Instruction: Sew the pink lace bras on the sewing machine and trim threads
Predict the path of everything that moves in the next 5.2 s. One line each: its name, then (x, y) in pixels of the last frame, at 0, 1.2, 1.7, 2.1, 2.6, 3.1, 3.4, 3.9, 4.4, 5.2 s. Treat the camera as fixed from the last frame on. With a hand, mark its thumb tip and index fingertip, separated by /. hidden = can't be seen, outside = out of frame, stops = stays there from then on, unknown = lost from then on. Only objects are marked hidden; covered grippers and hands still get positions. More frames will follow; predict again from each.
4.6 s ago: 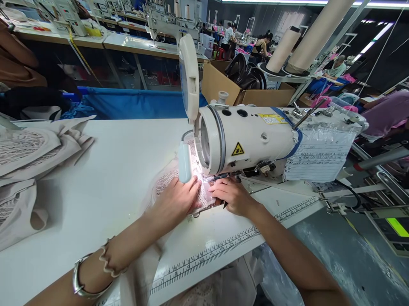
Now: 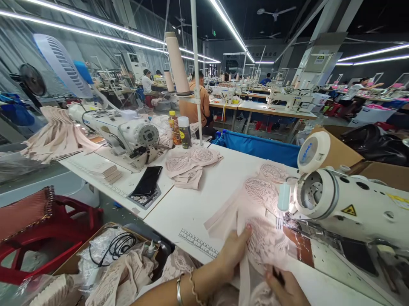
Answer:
pink lace bra: (259, 225) (273, 241) (268, 239) stops
small black thread snips: (278, 275) (298, 239) (294, 241) (290, 247) (286, 247) (293, 242) (296, 241) (287, 241) (286, 242) (288, 245)
left hand: (250, 224)/(256, 236) (288, 256)/(297, 260) (283, 252)/(284, 234) (287, 255)/(284, 233) (286, 256)/(288, 238) (288, 256)/(283, 235) (288, 258)/(283, 237) (286, 256)/(281, 245) (286, 256)/(280, 245) (286, 251)/(286, 230)
right hand: (267, 263)/(265, 278) (300, 241)/(295, 241) (292, 239)/(294, 243) (295, 244)/(290, 242) (293, 245)/(285, 230) (292, 242)/(293, 239) (291, 237)/(295, 242) (292, 236)/(286, 238) (293, 239)/(287, 236) (300, 251)/(283, 228)

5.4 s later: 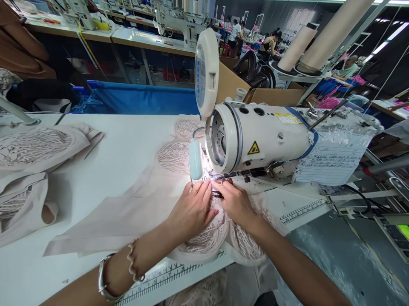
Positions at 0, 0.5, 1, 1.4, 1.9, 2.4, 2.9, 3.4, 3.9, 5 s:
pink lace bra: (198, 214) (198, 214) (198, 213) (199, 213) (201, 210) (200, 210) (202, 199) (202, 196) (203, 192) (203, 186)
small black thread snips: (217, 195) (218, 194) (217, 193) (222, 195) (214, 188) (233, 217) (225, 200) (224, 196) (226, 193) (229, 195)
left hand: (217, 206)/(213, 185) (218, 205)/(212, 187) (217, 203)/(211, 182) (210, 221)/(218, 200) (200, 197)/(211, 197) (213, 212)/(212, 207) (212, 206)/(211, 205) (211, 207)/(209, 197) (213, 208)/(211, 195) (211, 200)/(212, 185)
right hand: (227, 192)/(211, 182) (227, 191)/(212, 182) (228, 193)/(212, 181) (228, 194)/(216, 189) (222, 186)/(215, 189) (228, 208)/(235, 217) (230, 197)/(215, 183) (232, 193)/(214, 182) (229, 188)/(219, 184) (231, 186)/(216, 186)

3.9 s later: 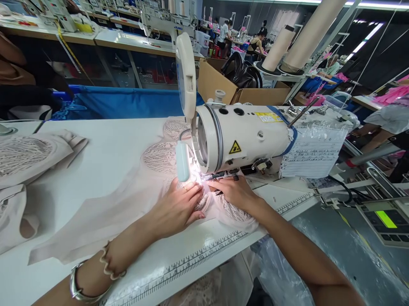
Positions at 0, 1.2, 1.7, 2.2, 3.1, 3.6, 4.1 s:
pink lace bra: (174, 128) (174, 128) (174, 128) hidden hidden outside hidden
pink lace bra: (195, 194) (195, 187) (194, 186) (210, 195) stops
small black thread snips: (219, 193) (221, 195) (214, 208) (202, 231) (155, 195) (190, 260) outside
left hand: (204, 209)/(203, 196) (202, 201)/(203, 186) (189, 177)/(191, 172) unknown

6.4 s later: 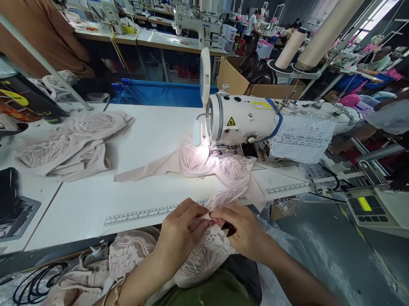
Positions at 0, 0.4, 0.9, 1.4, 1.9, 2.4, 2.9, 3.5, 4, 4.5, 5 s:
pink lace bra: (203, 251) (201, 246) (202, 238) (203, 233) (207, 249) (217, 243) (222, 242) (227, 246) (223, 243) (220, 242) (257, 256)
small black thread snips: (229, 228) (237, 224) (260, 207) (255, 202) (247, 216) (255, 212) (261, 199) (253, 208) (237, 199) (251, 194) (323, 264)
left hand: (208, 216)/(210, 216) (201, 214)/(202, 214) (184, 207)/(183, 210) (185, 205)/(183, 207) (212, 233)/(217, 215) (219, 211)/(217, 225) (222, 210)/(220, 223) (233, 205)/(230, 212) (234, 202)/(235, 209) (231, 201)/(231, 208) (218, 192)/(226, 185)
right hand: (220, 217)/(212, 222) (228, 218)/(228, 226) (244, 201)/(247, 209) (240, 196)/(239, 198) (231, 221)/(235, 226) (235, 227)/(239, 213) (240, 201)/(249, 204) (235, 209)/(241, 201) (238, 198)/(230, 201) (249, 197)/(241, 194) outside/(291, 271)

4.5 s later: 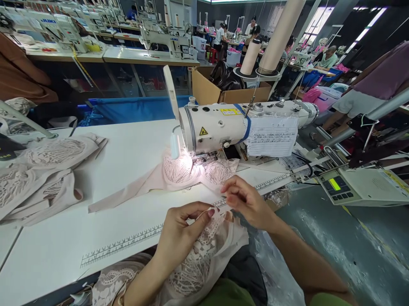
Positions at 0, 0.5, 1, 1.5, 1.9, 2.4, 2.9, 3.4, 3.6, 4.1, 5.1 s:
pink lace bra: (204, 255) (240, 262) (165, 247) (193, 255) (182, 231) stops
pink lace bra: (198, 173) (198, 173) (198, 173) (198, 173) (192, 171) (193, 170) (192, 170) (190, 170) (193, 171) (191, 174) (185, 181)
small black thread snips: (231, 199) (300, 253) (235, 218) (213, 242) (214, 166) (211, 171) (207, 174) (205, 171) (207, 168) (207, 175) (210, 178)
left hand: (214, 210)/(216, 216) (200, 202)/(209, 193) unknown
right hand: (228, 202)/(224, 200) outside/(277, 267) (223, 232)/(233, 236) (215, 235)/(216, 238) (212, 168)/(210, 166) (214, 167)/(202, 167) (211, 171)/(197, 169) (207, 171)/(206, 173) (207, 169)/(207, 171) (211, 172)/(198, 170) (206, 175)/(199, 172)

